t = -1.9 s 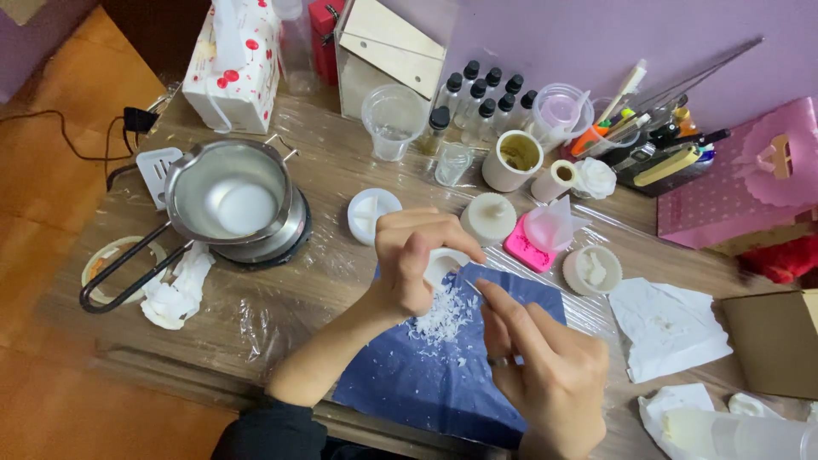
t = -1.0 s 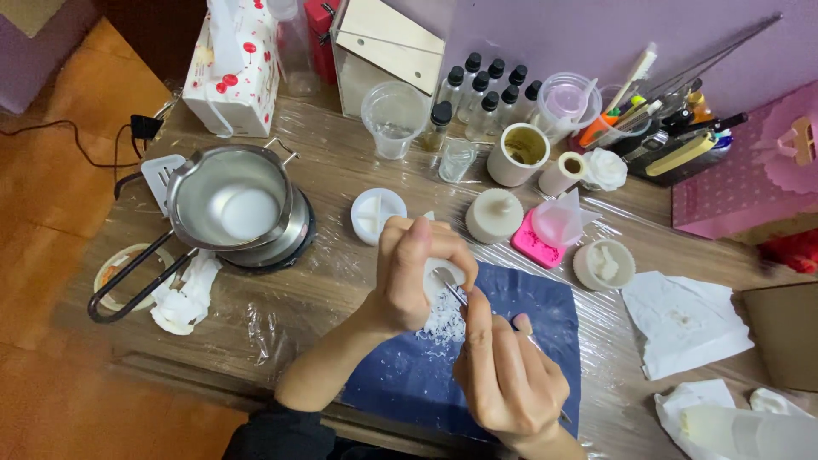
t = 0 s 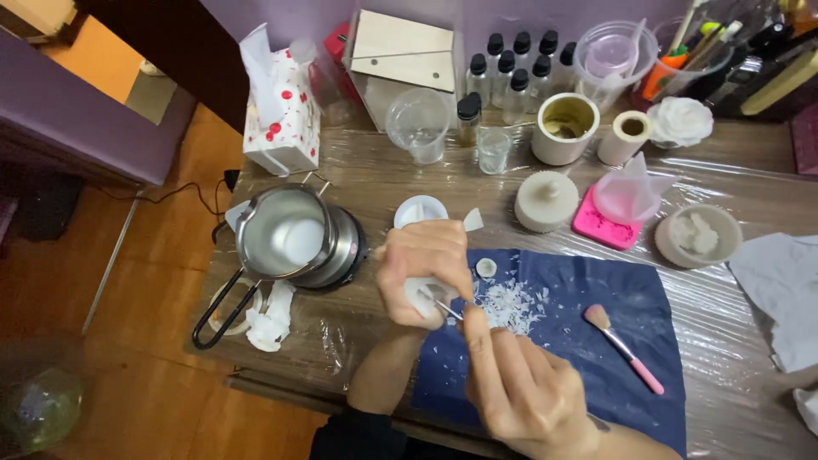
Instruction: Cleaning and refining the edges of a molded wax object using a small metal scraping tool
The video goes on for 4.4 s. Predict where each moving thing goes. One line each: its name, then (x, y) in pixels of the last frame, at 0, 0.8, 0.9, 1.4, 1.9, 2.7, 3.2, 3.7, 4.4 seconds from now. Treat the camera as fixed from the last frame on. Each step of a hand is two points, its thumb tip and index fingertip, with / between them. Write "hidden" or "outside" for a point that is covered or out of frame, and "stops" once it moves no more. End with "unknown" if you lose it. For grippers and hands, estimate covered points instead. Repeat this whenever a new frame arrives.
white molded wax piece: (426, 295) (418, 243) (423, 248) (440, 276) (438, 271) (457, 278) (450, 283) (476, 323) (470, 282)
small metal scraping tool: (450, 310) (478, 271) (479, 273) (472, 288) (469, 282) (487, 292) (546, 303) (583, 310) (519, 292)
left hand: (400, 258)/(470, 304) (378, 205)/(457, 240) (380, 209)/(463, 245) (415, 226)/(484, 288) (412, 220)/(482, 280) (444, 242)/(492, 274) (472, 286)/(474, 298) (509, 323)/(473, 325) (425, 277)/(509, 285)
right hand: (480, 348)/(475, 306) (509, 283)/(494, 256) (513, 280)/(494, 257) (502, 301)/(497, 284) (512, 286)/(485, 275) (517, 298)/(512, 286) (554, 308)/(567, 286) (592, 306)/(610, 300) (534, 298)/(534, 286)

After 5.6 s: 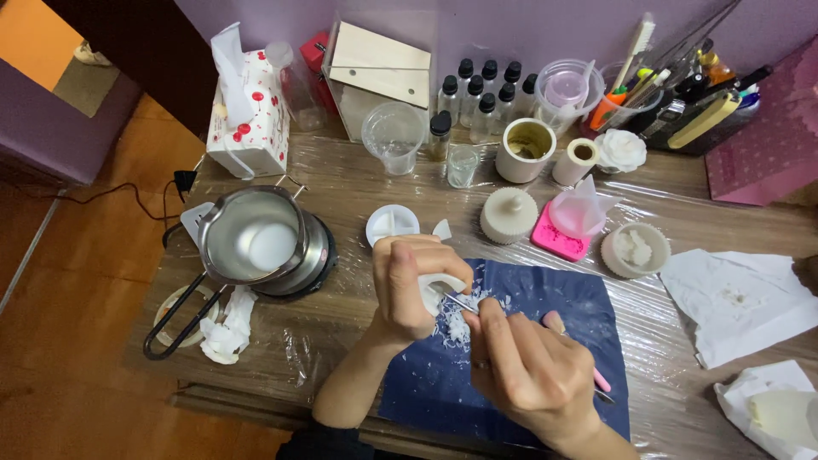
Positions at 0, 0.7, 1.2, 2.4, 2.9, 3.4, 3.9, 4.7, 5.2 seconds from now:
white molded wax piece: (438, 290) (453, 283) (449, 292) (417, 296) (455, 289) (460, 290) (474, 277) (473, 309) (484, 297)
small metal scraping tool: (460, 302) (473, 291) (458, 307) (464, 332) (489, 322) (513, 325) (532, 297) (566, 313) (579, 315)
left hand: (409, 251)/(468, 299) (429, 250)/(478, 292) (427, 256)/(468, 300) (385, 274)/(457, 295) (424, 254)/(504, 292) (425, 276)/(505, 290) (475, 250)/(515, 261) (529, 294)/(511, 302) (490, 330)/(483, 278)
right hand: (472, 315)/(486, 307) (493, 304)/(496, 285) (481, 320)/(486, 314) (487, 341)/(476, 322) (509, 322)/(493, 308) (551, 310)/(519, 304) (549, 298)/(543, 280) (588, 318)/(567, 309) (593, 334)/(573, 306)

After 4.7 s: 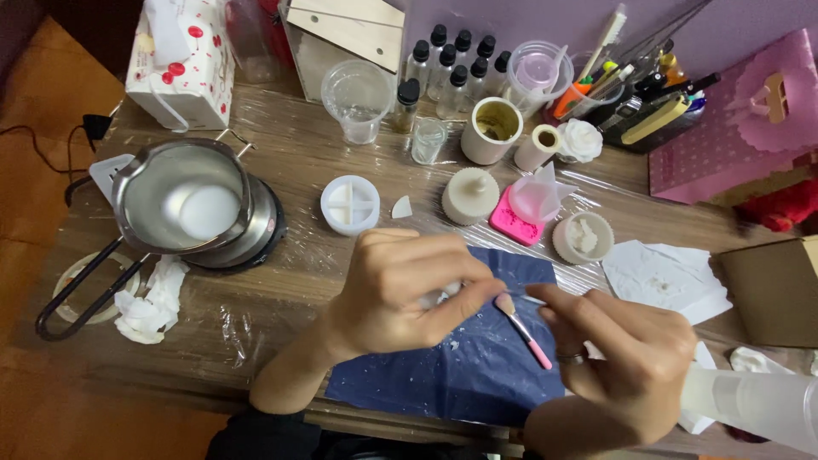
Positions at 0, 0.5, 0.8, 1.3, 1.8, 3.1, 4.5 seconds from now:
white molded wax piece: (444, 294) (455, 280) (461, 273) (470, 261) (475, 288) (446, 313) (459, 313)
small metal scraping tool: (532, 299) (536, 300) (526, 294) (528, 290) (514, 294) (499, 333) (493, 311)
left hand: (505, 280)/(483, 287) (450, 313)/(446, 260) (439, 281)/(466, 256) (479, 273)/(503, 237) (500, 333)/(526, 269) (483, 359)/(513, 290) (503, 341)/(504, 281)
right hand: (554, 305)/(533, 295) (547, 318)/(531, 290) (542, 316)/(530, 293) (564, 316)/(537, 296) (551, 303)/(525, 287) (564, 329)/(508, 306) (546, 327)/(503, 298)

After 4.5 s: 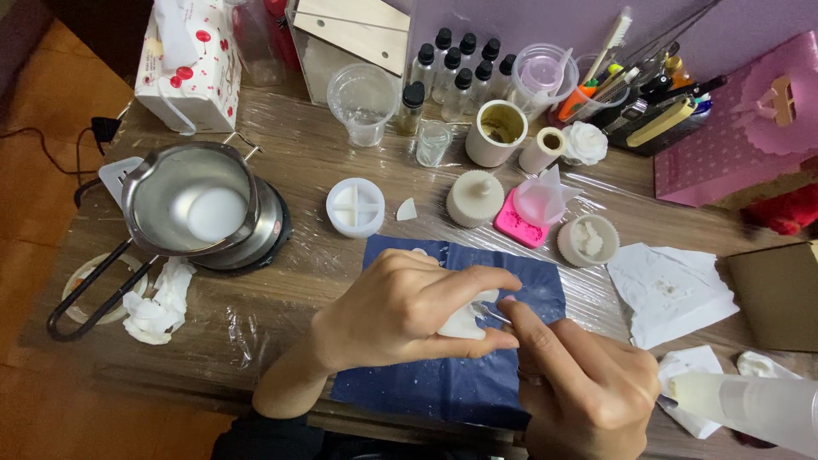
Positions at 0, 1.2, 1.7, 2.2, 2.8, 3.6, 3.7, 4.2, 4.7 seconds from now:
white molded wax piece: (465, 317) (443, 304) (442, 299) (465, 299) (453, 319) (423, 303) (423, 310) (438, 299) (462, 301)
small metal scraping tool: (498, 316) (488, 323) (495, 310) (497, 300) (481, 317) (507, 316) (508, 318) (512, 315) (502, 302)
left hand: (510, 345)/(510, 285) (480, 353)/(518, 295) (490, 346)/(510, 285) (508, 336)/(508, 269) (498, 349)/(519, 304) (493, 331)/(494, 305) (494, 320)/(491, 312) (499, 342)/(479, 295) (511, 346)/(495, 277)
right hand: (552, 332)/(508, 302) (523, 327)/(495, 305) (546, 303)/(517, 297) (533, 306)/(506, 286) (508, 328)/(504, 312) (545, 304)/(523, 290) (556, 304)/(519, 291) (537, 324)/(528, 289) (558, 309)/(517, 287)

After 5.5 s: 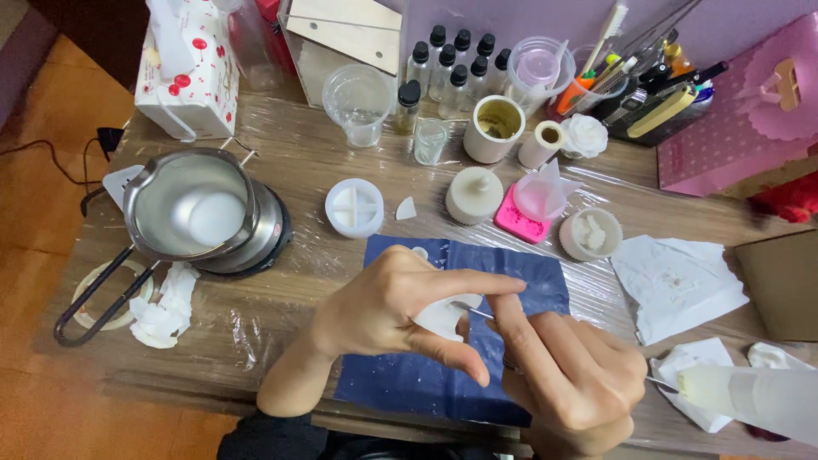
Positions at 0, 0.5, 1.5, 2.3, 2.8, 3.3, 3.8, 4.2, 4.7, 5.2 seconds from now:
white molded wax piece: (445, 316) (443, 311) (418, 300) (431, 279) (427, 269) (438, 267) (451, 266) (444, 249) (435, 229) (427, 211)
small metal scraping tool: (479, 313) (469, 313) (502, 307) (512, 302) (518, 289) (521, 291) (527, 279) (570, 273) (555, 280) (541, 287)
left hand: (478, 380)/(513, 288) (440, 364)/(517, 296) (441, 337)/(479, 320) (451, 301)/(490, 291) (432, 270)/(411, 266) (416, 255)/(423, 260) (431, 265)/(445, 273) (405, 365)/(434, 365) (385, 413)/(414, 426) (412, 212)/(437, 190)
right hand: (481, 344)/(502, 297) (490, 322)/(491, 308) (528, 307)/(509, 284) (557, 298)/(525, 285) (542, 318)/(525, 291) (532, 308)/(522, 290) (543, 297)/(535, 287) (579, 298)/(571, 285) (567, 295)/(558, 283) (555, 301)/(549, 293)

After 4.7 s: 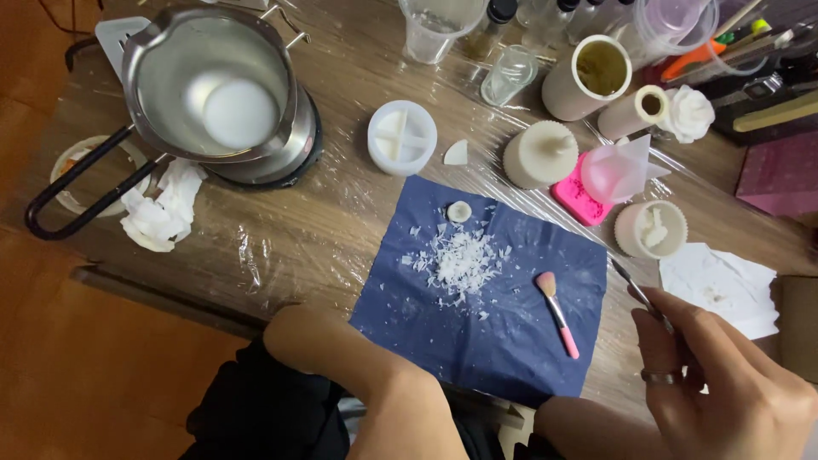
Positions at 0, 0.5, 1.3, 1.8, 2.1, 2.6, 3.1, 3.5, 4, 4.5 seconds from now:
white molded wax piece: (516, 200) (510, 173) (457, 189) (457, 189) (458, 187) (479, 200) (503, 202) (511, 239) (496, 260) (505, 271)
small metal scraping tool: (639, 293) (624, 299) (620, 300) (617, 297) (616, 297) (608, 303) (525, 261) (542, 265) (541, 271) (540, 275)
left hand: (459, 453)/outside (490, 170)/(530, 150) (439, 177)/(441, 182) (447, 178)/(437, 190) (449, 180)/(435, 192) (457, 191)/(445, 214) (517, 236)/(528, 203) (531, 300)/(548, 235) (544, 324)/(538, 247) (564, 320)/(517, 265)
right hand: (649, 314)/(643, 298) (637, 320)/(632, 309) (631, 326)/(628, 304) (625, 326)/(623, 300) (625, 327)/(625, 303) (607, 324)/(605, 298) (549, 298)/(539, 268) (563, 298)/(557, 269) (612, 362)/(562, 267) (613, 329)/(571, 269)

